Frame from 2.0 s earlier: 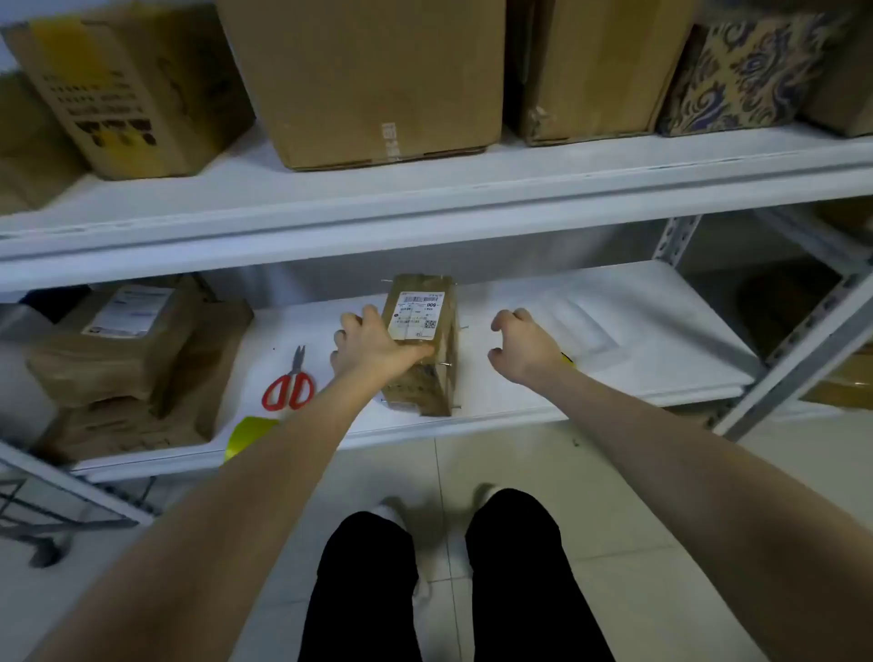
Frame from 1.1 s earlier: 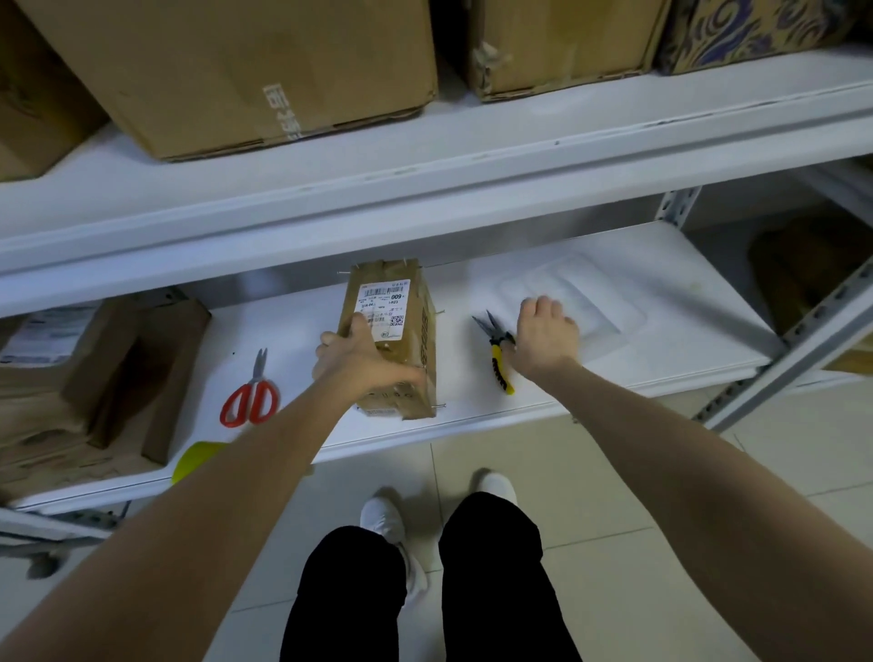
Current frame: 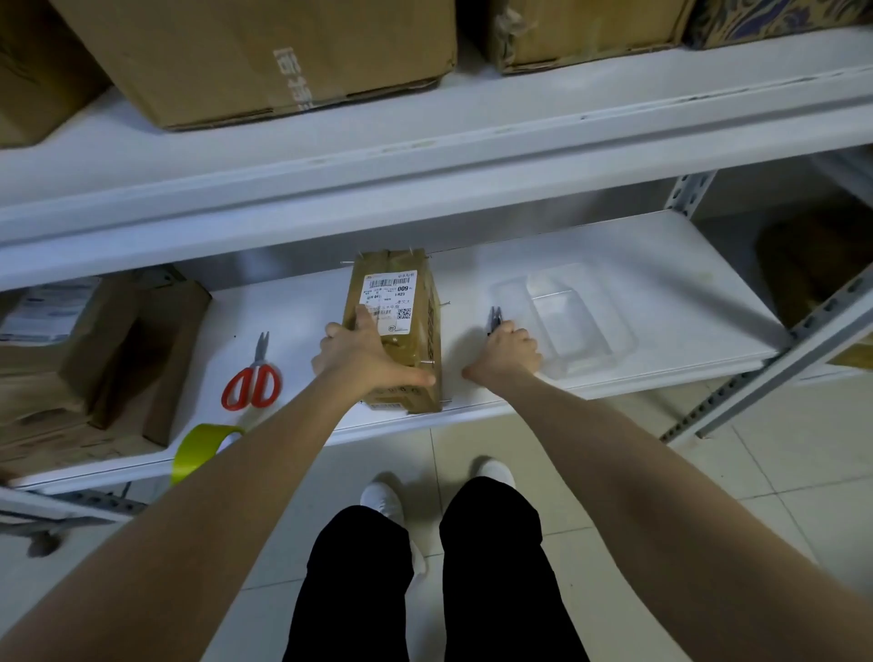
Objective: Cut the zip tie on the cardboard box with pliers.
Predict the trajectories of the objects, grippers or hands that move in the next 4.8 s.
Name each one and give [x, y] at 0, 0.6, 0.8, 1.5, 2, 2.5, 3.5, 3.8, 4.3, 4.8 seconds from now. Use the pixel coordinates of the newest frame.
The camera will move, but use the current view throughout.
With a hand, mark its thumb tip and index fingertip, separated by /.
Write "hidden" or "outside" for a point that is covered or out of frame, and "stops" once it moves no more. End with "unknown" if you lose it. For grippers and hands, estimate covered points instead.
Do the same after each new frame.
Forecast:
small cardboard box with white label: [394, 329] [379, 322] [380, 322] [382, 324] [382, 322] [405, 323] [415, 336] stops
yellow-handled pliers: [495, 332] [465, 355] [472, 373] [462, 375] [474, 375] [589, 319] [462, 301] [461, 300] [474, 295] [536, 281]
thin metal nail: hidden hidden [429, 333] [429, 333] [439, 332] [561, 298] [552, 328] [552, 328] [552, 328] hidden
thin metal nail: hidden hidden hidden hidden hidden hidden hidden hidden [458, 257] [525, 243]
left hand: [435, 377]/[365, 306] [434, 348]/[344, 302] [436, 346]/[344, 301] [436, 347]/[346, 301] [434, 350]/[347, 301] [445, 350]/[367, 298] [421, 368]/[378, 311] [419, 368]/[378, 309] [434, 345]/[377, 305] [438, 349]/[379, 307]
right hand: [474, 375]/[508, 338] [463, 380]/[469, 377] [475, 396]/[483, 401] [452, 382]/[466, 388] [467, 381]/[473, 392] [580, 335]/[590, 344] [450, 319]/[477, 315] [448, 312]/[472, 314] [463, 309]/[482, 314] [522, 296]/[534, 307]

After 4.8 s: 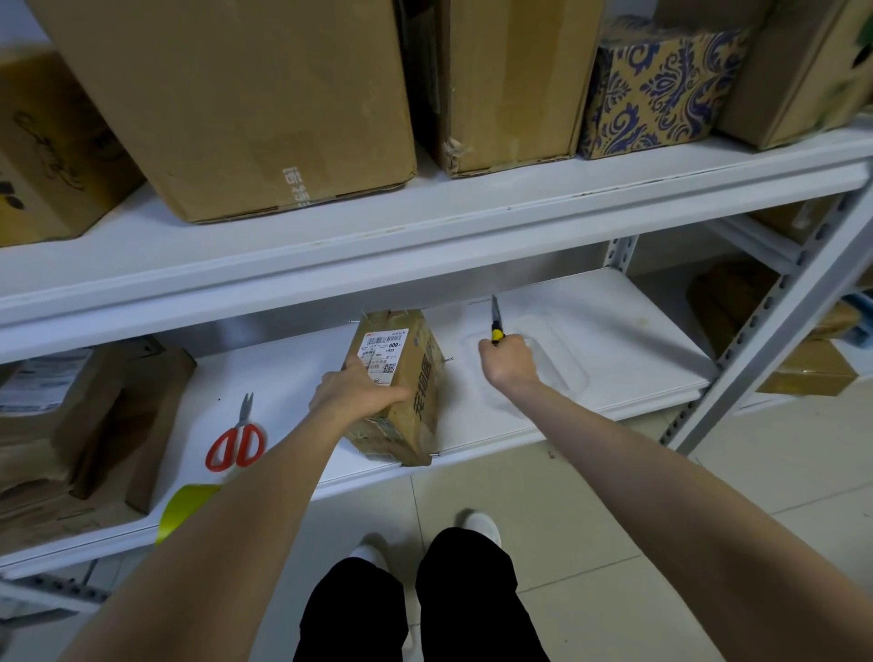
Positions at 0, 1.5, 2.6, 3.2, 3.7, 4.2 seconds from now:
small cardboard box with white label: [396, 385] [388, 384] [394, 383] [396, 387] [401, 386] [359, 384]
yellow-handled pliers: [496, 330] [450, 366] [480, 338] [544, 375] [528, 365] [475, 438]
thin metal nail: hidden [436, 343] [464, 311] hidden hidden hidden
left hand: [415, 394]/[360, 361] [395, 382]/[359, 375] [404, 383]/[356, 369] [422, 377]/[367, 372] [430, 394]/[381, 378] [390, 379]/[334, 386]
right hand: [486, 344]/[498, 353] [437, 380]/[448, 389] [477, 347]/[487, 358] [547, 395]/[555, 399] [529, 390]/[548, 369] [479, 461]/[483, 462]

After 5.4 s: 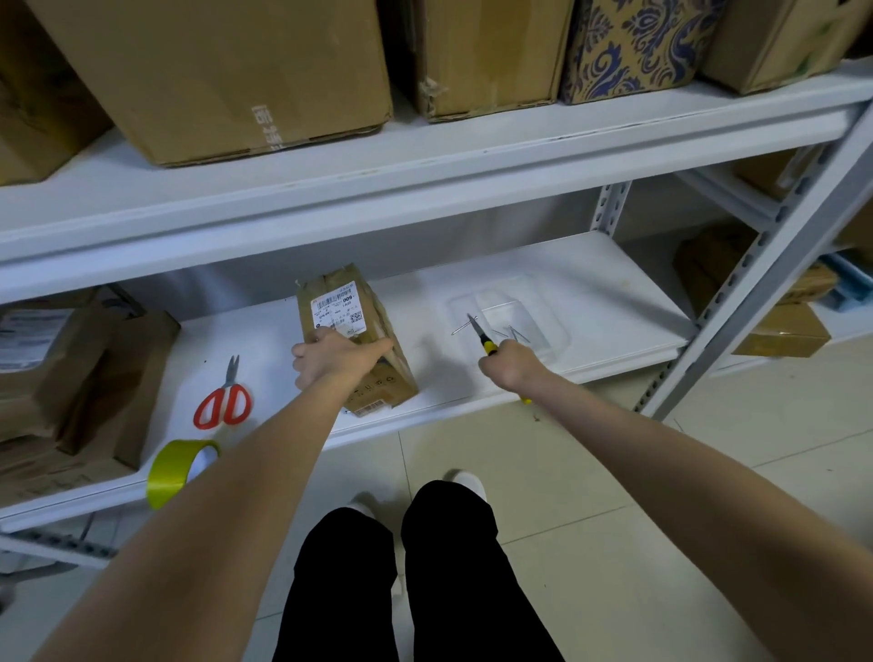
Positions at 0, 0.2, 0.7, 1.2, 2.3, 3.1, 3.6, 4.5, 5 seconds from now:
small cardboard box with white label: [355, 340] [370, 340] [375, 341] [375, 339] [370, 356] [374, 357] [377, 357] [376, 348] [387, 353]
yellow-handled pliers: [490, 347] [523, 327] [525, 338] [461, 333] [426, 307] [432, 310] [438, 313] [467, 301] [528, 325]
thin metal nail: [461, 326] [501, 311] hidden hidden hidden hidden hidden hidden hidden
thin metal nail: hidden hidden hidden hidden hidden hidden [411, 293] [445, 270] [514, 321]
left hand: [391, 340]/[326, 339] [406, 345]/[341, 330] [411, 360]/[316, 323] [404, 361]/[318, 328] [369, 382]/[323, 339] [372, 385]/[325, 341] [372, 385]/[327, 342] [375, 380]/[322, 325] [378, 389]/[333, 328]
right hand: [490, 363]/[497, 369] [525, 343]/[526, 350] [532, 365]/[552, 342] [466, 360]/[479, 333] [436, 325]/[449, 300] [447, 332]/[455, 318] [448, 333]/[458, 317] [472, 324]/[474, 325] [532, 356]/[542, 347]

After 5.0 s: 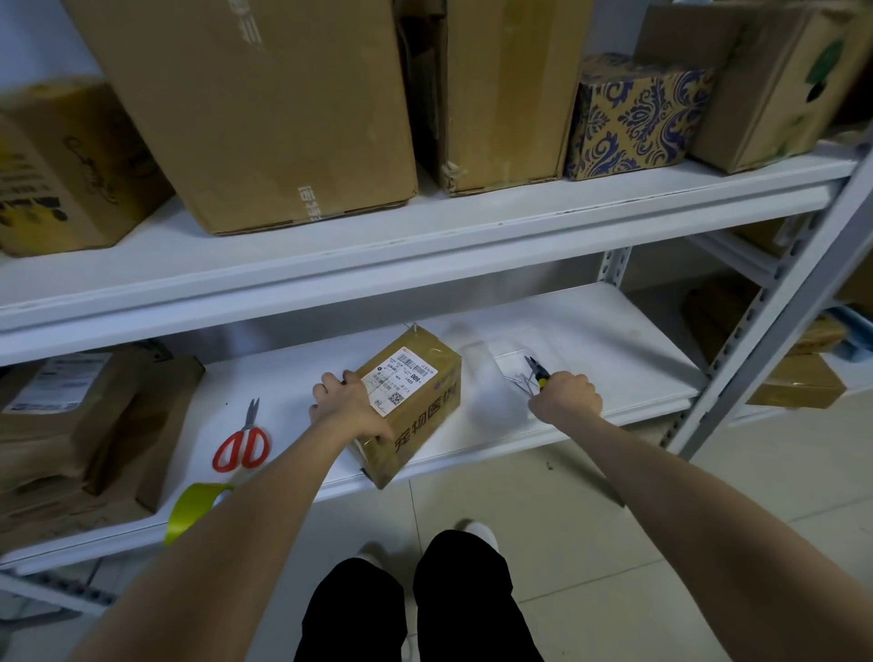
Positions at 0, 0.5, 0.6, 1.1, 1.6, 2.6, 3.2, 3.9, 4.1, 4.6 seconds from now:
yellow-handled pliers: [540, 374] [484, 351] [468, 352] [456, 352] [450, 354] [454, 354] [456, 356] [462, 365] [461, 361] [535, 360]
thin metal nail: hidden hidden hidden [421, 334] [421, 334] [423, 334] [424, 335] [438, 335] [436, 332] [519, 344]
left hand: [395, 435]/[352, 375] [407, 422]/[368, 370] [403, 424]/[372, 371] [400, 429]/[375, 375] [401, 429]/[375, 374] [402, 430]/[375, 378] [400, 431]/[375, 379] [404, 431]/[376, 377] [403, 430]/[376, 378] [417, 426]/[371, 364]
right hand: [545, 404]/[555, 396] [486, 377]/[505, 355] [474, 377]/[491, 350] [467, 376]/[480, 343] [464, 375]/[465, 371] [469, 381]/[473, 349] [471, 385]/[474, 353] [466, 394]/[462, 388] [470, 389]/[472, 376] [534, 383]/[543, 379]

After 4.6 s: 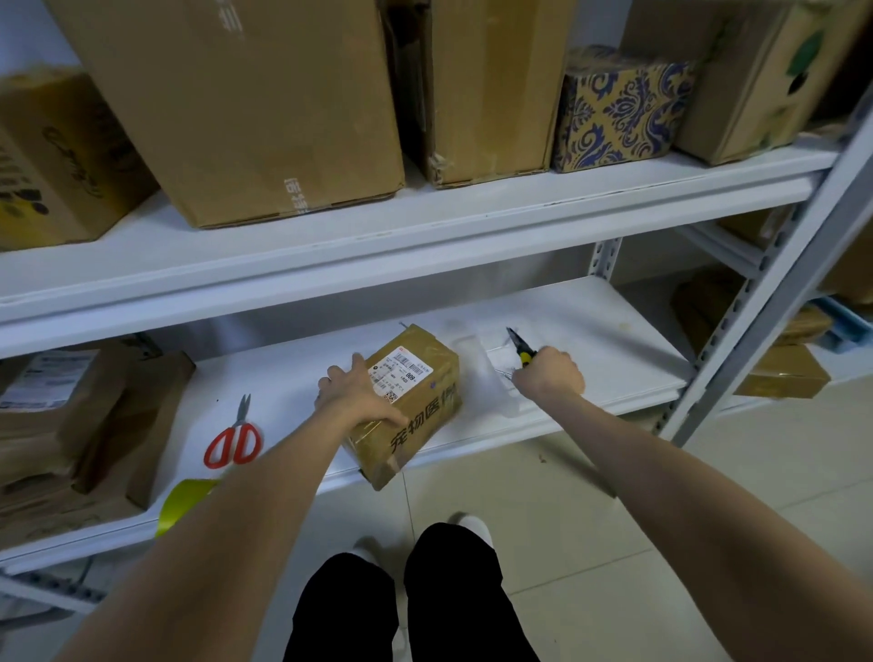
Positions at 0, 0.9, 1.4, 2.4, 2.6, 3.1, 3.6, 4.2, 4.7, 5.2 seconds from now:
small cardboard box with white label: [401, 401] [356, 391] [378, 401] [365, 402] [366, 402] [367, 419] [368, 418] [367, 417] [369, 422] [376, 410]
yellow-handled pliers: [525, 352] [438, 386] [437, 392] [465, 381] [453, 375] [442, 376] [442, 378] [487, 344] [531, 373] [468, 377]
thin metal nail: hidden hidden hidden hidden hidden [397, 358] [404, 355] [457, 324] [515, 367] hidden
left hand: [408, 419]/[362, 358] [387, 413]/[302, 383] [403, 422]/[378, 414] [401, 428]/[403, 342] [398, 426]/[401, 343] [413, 420]/[394, 357] [411, 420]/[391, 352] [412, 425]/[386, 344] [380, 442]/[366, 358] [399, 401]/[356, 368]
right hand: [524, 375]/[532, 371] [453, 414]/[446, 379] [447, 422]/[452, 406] [484, 410]/[472, 375] [472, 399]/[463, 367] [465, 394]/[459, 385] [463, 400]/[458, 395] [506, 367]/[507, 362] [538, 392]/[551, 384] [479, 404]/[476, 371]

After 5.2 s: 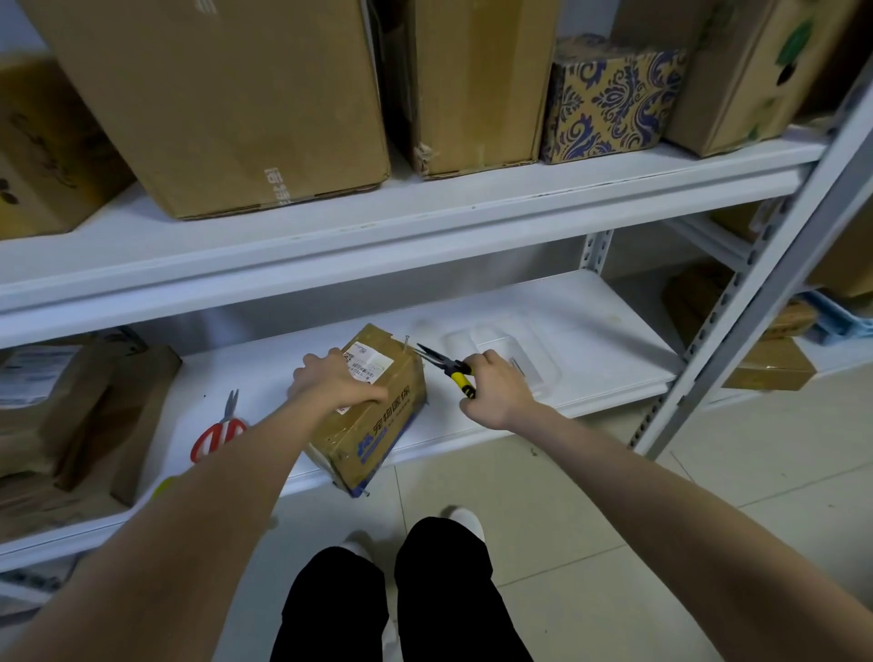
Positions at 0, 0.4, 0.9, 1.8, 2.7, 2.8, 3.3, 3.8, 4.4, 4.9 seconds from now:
yellow-handled pliers: [457, 371] [441, 367] [438, 370] [479, 324] [491, 359] [467, 364] [408, 379] [414, 379] [426, 376] [460, 356]
thin metal nail: [406, 343] [409, 344] [406, 346] [448, 305] hidden hidden hidden hidden hidden hidden
thin metal nail: hidden hidden hidden hidden hidden hidden [392, 345] [396, 348] [401, 345] [432, 324]
left hand: [388, 396]/[344, 363] [397, 400]/[347, 360] [395, 407]/[346, 361] [392, 407]/[346, 360] [400, 395]/[342, 357] [394, 381]/[338, 361] [384, 381]/[337, 377] [384, 386]/[339, 379] [388, 386]/[348, 381] [378, 378]/[345, 380]
right hand: [469, 398]/[466, 365] [453, 390]/[456, 360] [457, 392]/[457, 389] [494, 348]/[495, 346] [492, 384]/[508, 367] [468, 389]/[475, 383] [405, 401]/[412, 403] [417, 407]/[425, 404] [426, 401]/[434, 403] [464, 377]/[468, 375]

